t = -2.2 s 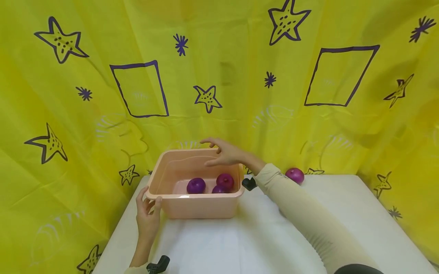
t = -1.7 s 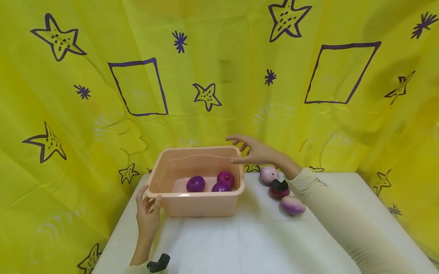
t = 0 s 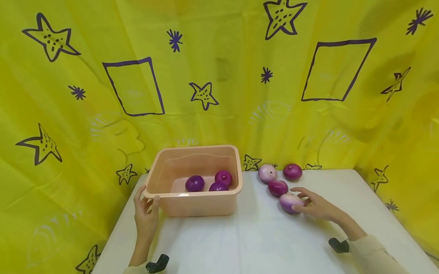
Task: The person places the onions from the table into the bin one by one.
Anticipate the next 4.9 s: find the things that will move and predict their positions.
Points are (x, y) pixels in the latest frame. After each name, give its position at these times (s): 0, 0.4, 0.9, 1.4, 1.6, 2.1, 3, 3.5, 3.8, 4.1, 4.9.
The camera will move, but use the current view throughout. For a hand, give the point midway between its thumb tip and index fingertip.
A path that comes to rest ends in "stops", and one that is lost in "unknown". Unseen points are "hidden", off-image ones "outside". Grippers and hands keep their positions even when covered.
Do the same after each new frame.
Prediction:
pale purple onion: (292, 203) (291, 203) (291, 203) (294, 200) (295, 194) (290, 170) (269, 153) (239, 147) (223, 147) (210, 150) (202, 158)
right hand: (296, 199) (295, 201) (296, 201) (297, 198) (298, 192) (293, 170) (272, 154) (241, 148) (225, 148) (211, 151) (202, 159)

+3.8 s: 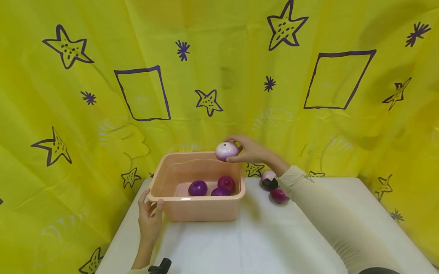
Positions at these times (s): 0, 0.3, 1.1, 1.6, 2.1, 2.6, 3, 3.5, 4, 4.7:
pale purple onion: (227, 151) (214, 155) (206, 162) (210, 184) stops
right hand: (229, 153) (215, 156) (206, 163) (207, 160) (218, 155) (252, 158) (270, 172) (280, 190) (284, 195) (284, 195)

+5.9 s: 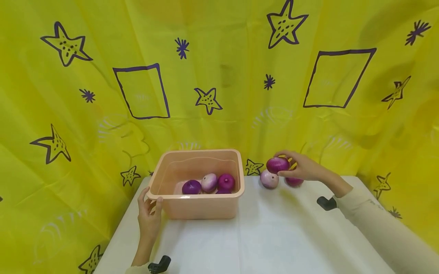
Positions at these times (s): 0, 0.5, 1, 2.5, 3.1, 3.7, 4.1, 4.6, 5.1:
dark red onion: (278, 165) (273, 153) (255, 147) (198, 158) (197, 189) stops
right hand: (281, 167) (275, 155) (257, 149) (199, 160) (198, 157) (206, 156) (228, 155) (263, 158) (290, 173)

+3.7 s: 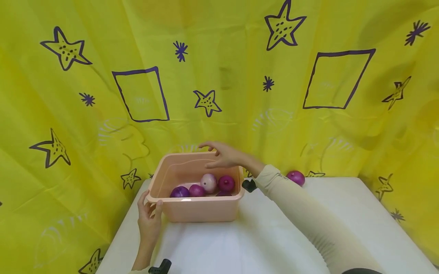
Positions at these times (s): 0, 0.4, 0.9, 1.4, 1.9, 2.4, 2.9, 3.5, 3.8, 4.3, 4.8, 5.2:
magenta red onion: (296, 178) (296, 178) (296, 178) (296, 178) (296, 179) (296, 179) (296, 179) (295, 178) (289, 172) (281, 159) (265, 153) (242, 150)
right hand: (205, 158) (227, 157) (262, 160) (291, 174) (297, 180) (297, 180) (296, 180) (295, 179) (292, 173) (284, 160) (268, 155) (244, 151)

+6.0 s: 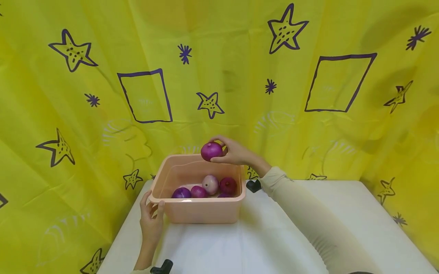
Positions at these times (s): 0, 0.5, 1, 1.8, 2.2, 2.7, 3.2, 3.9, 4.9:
magenta red onion: (212, 151) (204, 159) (203, 163) (213, 193) stops
right hand: (213, 153) (204, 160) (204, 162) (211, 155) (230, 154) (253, 166) (271, 180) (274, 183) (271, 185)

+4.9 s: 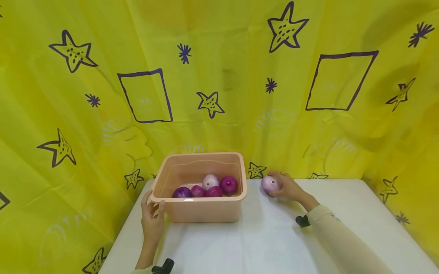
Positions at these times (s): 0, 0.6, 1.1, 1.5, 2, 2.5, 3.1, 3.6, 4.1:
pale pink onion: (272, 185) (267, 176) (260, 157) (250, 155) (221, 155) (202, 156) (200, 159) (190, 181) (190, 181)
right hand: (272, 185) (269, 177) (263, 158) (254, 155) (224, 155) (204, 156) (204, 159) (205, 158) (207, 156)

